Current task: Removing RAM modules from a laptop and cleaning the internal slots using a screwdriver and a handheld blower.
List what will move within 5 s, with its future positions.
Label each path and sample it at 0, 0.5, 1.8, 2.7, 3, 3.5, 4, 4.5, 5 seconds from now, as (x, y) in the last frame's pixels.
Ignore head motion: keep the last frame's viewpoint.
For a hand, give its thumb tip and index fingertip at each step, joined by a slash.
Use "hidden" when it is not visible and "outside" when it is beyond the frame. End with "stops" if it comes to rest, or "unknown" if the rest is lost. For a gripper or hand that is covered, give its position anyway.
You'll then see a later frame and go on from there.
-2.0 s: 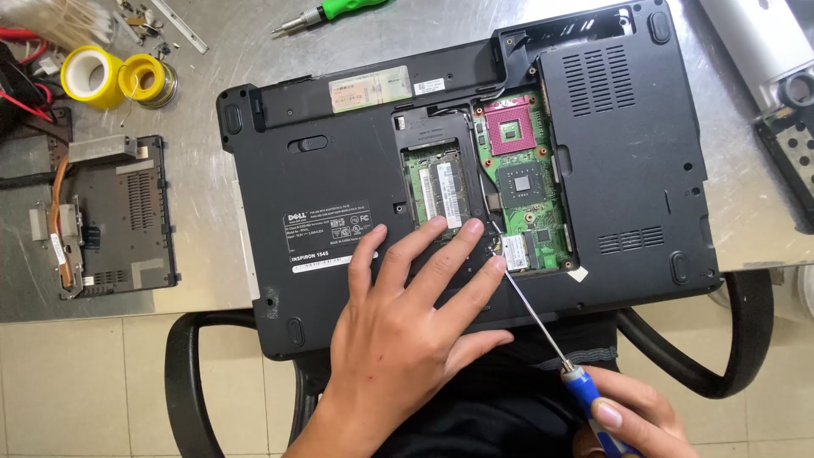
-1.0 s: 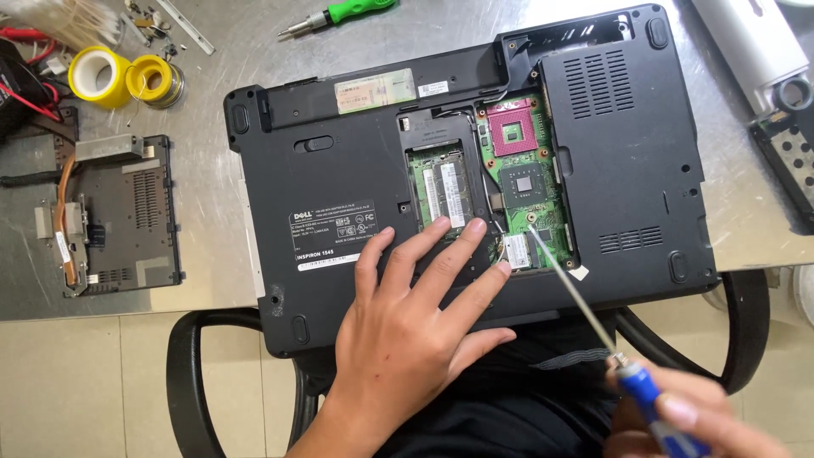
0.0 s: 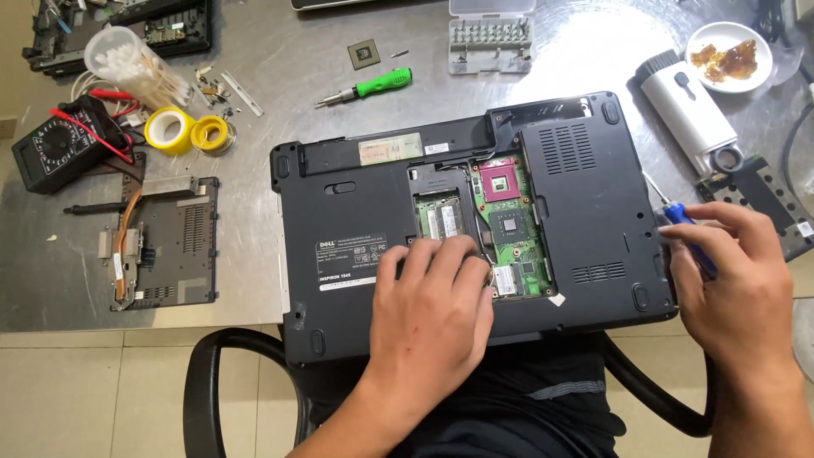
blue-handled screwdriver: (680, 225) (664, 220) stops
black antenna wire: (481, 219) (481, 219) (481, 219) (481, 219) (482, 224) (483, 225) (484, 224) (483, 222) (514, 206)
left hand: (487, 286)/(478, 277) (459, 283)/(471, 250) (460, 285)/(468, 268) (467, 292)/(480, 277) (467, 292)/(484, 276) (469, 296)/(485, 274) (469, 293)/(488, 274) stops
right hand: (682, 243)/(670, 228) (526, 287)/(518, 266) (538, 261)/(542, 253) (521, 253)/(524, 257) (528, 234)/(528, 239) (511, 278)/(499, 258) (512, 253)/(517, 254) (499, 243)/(499, 243) (544, 197)/(551, 199)

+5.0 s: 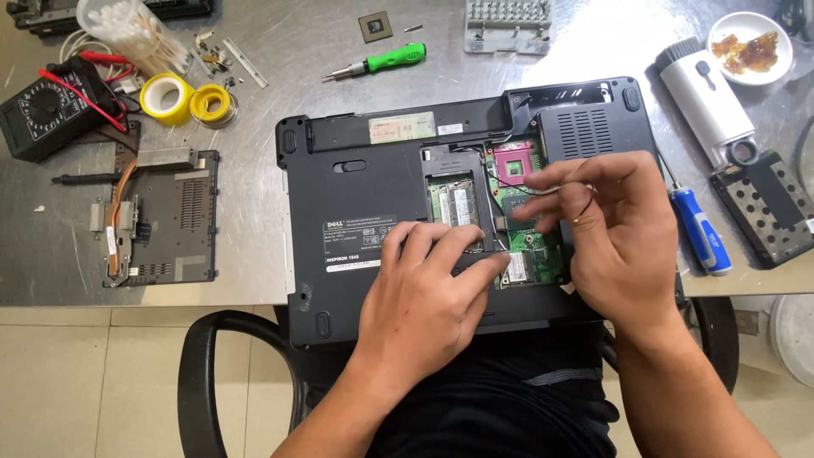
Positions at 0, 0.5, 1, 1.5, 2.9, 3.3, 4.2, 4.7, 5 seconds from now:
black antenna wire: (534, 192) (497, 159) (492, 87) hidden hidden hidden (491, 153) stops
left hand: (484, 275)/(503, 261) (475, 268)/(474, 247) (451, 162)/(465, 143) (452, 154)/(470, 146) (457, 148)/(453, 139) (453, 147)/(447, 138) (452, 136)/(449, 138) stops
right hand: (572, 182)/(579, 184) (486, 159)/(492, 162) (479, 89)/(480, 105) (493, 115)/(496, 100) (548, 92)/(571, 37) (499, 141)/(502, 129) (525, 259)/(516, 263) (522, 258)/(504, 255) (509, 259)/(514, 267)

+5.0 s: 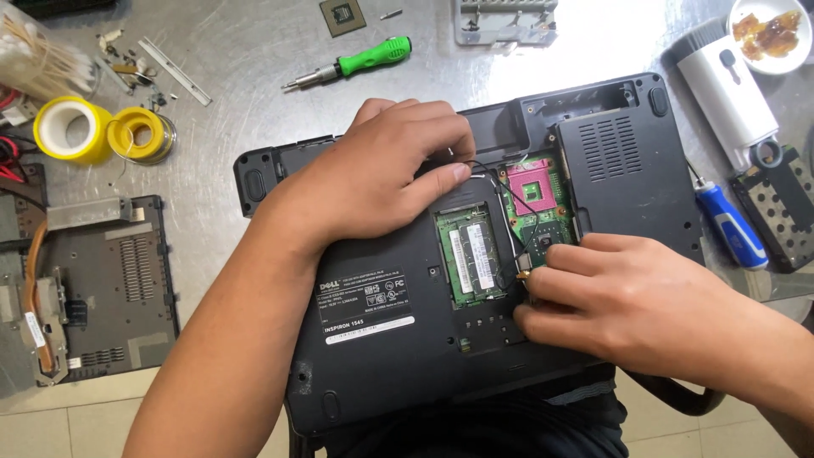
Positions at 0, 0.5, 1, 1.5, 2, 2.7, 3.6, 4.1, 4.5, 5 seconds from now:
black antenna wire: (523, 204) (523, 204) (523, 204) (523, 204) (523, 204) (523, 204) (523, 204) (533, 210) (589, 187) (522, 71)
white antenna wire: (510, 233) (510, 231) (511, 231) (518, 240) (513, 207) (542, 125) (363, 160) (429, 62) (428, 58) (439, 73)
left hand: (464, 172)/(457, 173) (463, 171)/(458, 171) (467, 171)/(461, 172) (464, 169)/(459, 172) (462, 162)/(456, 169) (461, 161)/(455, 168) (462, 149)/(464, 147) (459, 100)/(458, 104) (449, 79)/(450, 73) (470, 98)/(469, 99)
right hand: (538, 310)/(543, 316) (557, 289)/(546, 276) (542, 320)/(525, 313) (561, 305)/(547, 293) (582, 217)/(598, 237) (598, 61)/(617, 41) (527, 155)/(499, 135) (527, 183)/(503, 186) (512, 162)/(499, 165) (493, 137)/(489, 130)

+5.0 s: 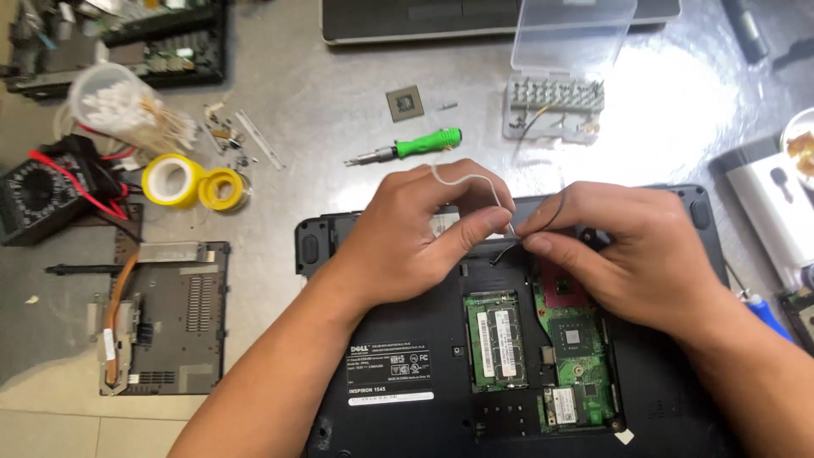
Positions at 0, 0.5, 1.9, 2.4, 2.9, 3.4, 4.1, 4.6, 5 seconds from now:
black Dell laptop: (519, 336) (519, 336) (521, 348) (524, 336) (516, 359) (520, 338) (512, 310) stops
black antenna wire: (560, 191) hidden (623, 354) stops
white antenna wire: (483, 181) (496, 144) (569, 321) stops
green-handled screwdriver: (406, 148) (406, 148) (406, 148) (406, 148) (406, 148) (406, 148) (406, 148) (435, 106) (499, 157)
left hand: (507, 216)/(507, 214) (508, 218)/(512, 211) outside outside outside/(477, 443) outside outside outside (575, 450)/(592, 445)
right hand: (528, 239)/(525, 232) (500, 233)/(497, 223) (577, 302)/(529, 255) (668, 246)/(655, 194) (610, 287)/(587, 229) (700, 281)/(696, 223) (461, 159)/(438, 127) (436, 117)/(435, 100) (497, 143)/(478, 136)

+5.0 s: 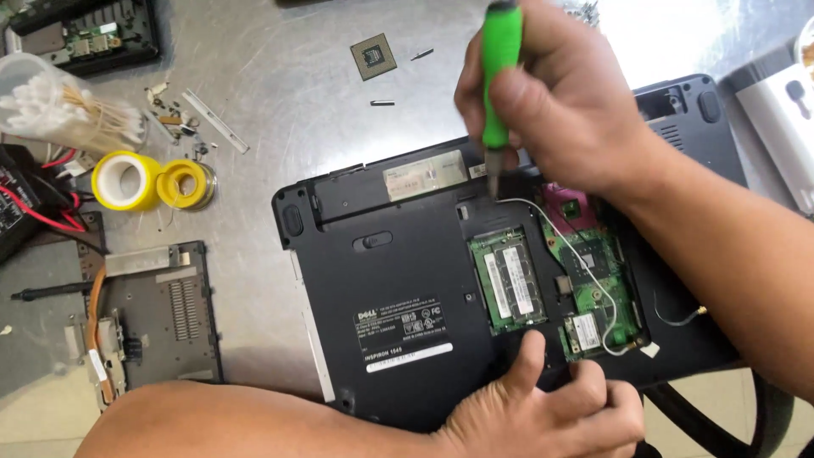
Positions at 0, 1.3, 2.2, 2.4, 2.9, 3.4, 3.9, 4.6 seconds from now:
green-handled screwdriver: (499, 102) (468, 193) (465, 199) (475, 185) (477, 202) (471, 208) (480, 203) (539, 73)
left hand: (604, 404)/(621, 397) (591, 387)/(613, 386) (584, 391)/(605, 387) (588, 394)/(612, 389) (592, 382)/(610, 384) (593, 379)/(604, 384) (589, 379)/(610, 379) (654, 383)/(680, 375)
right hand: (498, 85)/(471, 80) (475, 197)/(409, 167) (473, 212)/(406, 183) (488, 192)/(416, 157) (493, 210)/(417, 179) (487, 220)/(415, 193) (497, 217)/(422, 190) (588, 12)/(530, 47)

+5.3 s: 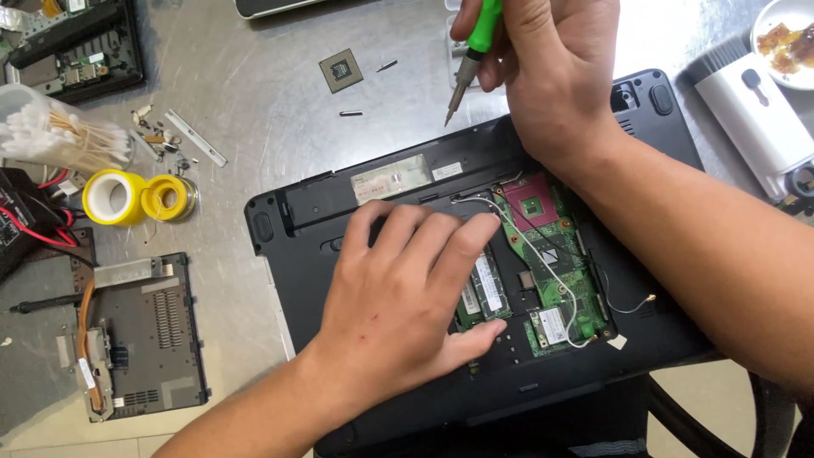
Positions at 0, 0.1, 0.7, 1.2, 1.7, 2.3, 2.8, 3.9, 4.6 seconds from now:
green-handled screwdriver: (480, 41) (479, 43) (509, 5) (499, 19) (476, 57) (415, 193) (412, 203) (408, 209) (403, 215)
RAM module with white label: (487, 282) (486, 286) (233, 97) (271, 117) stops
left hand: (496, 323)/(486, 222) (494, 317)/(483, 223) (274, 137)/(149, 49) (293, 151)/(225, 61) (302, 144)/(270, 87) (443, 380)/(417, 333) (442, 379)/(419, 332) (450, 382)/(439, 337) (452, 370)/(443, 338)
right hand: outside/(472, 20) outside/(470, 23) outside outside outside (427, 195)/(370, 176) (421, 207)/(363, 189) (417, 201)/(362, 197) (411, 206)/(363, 212)

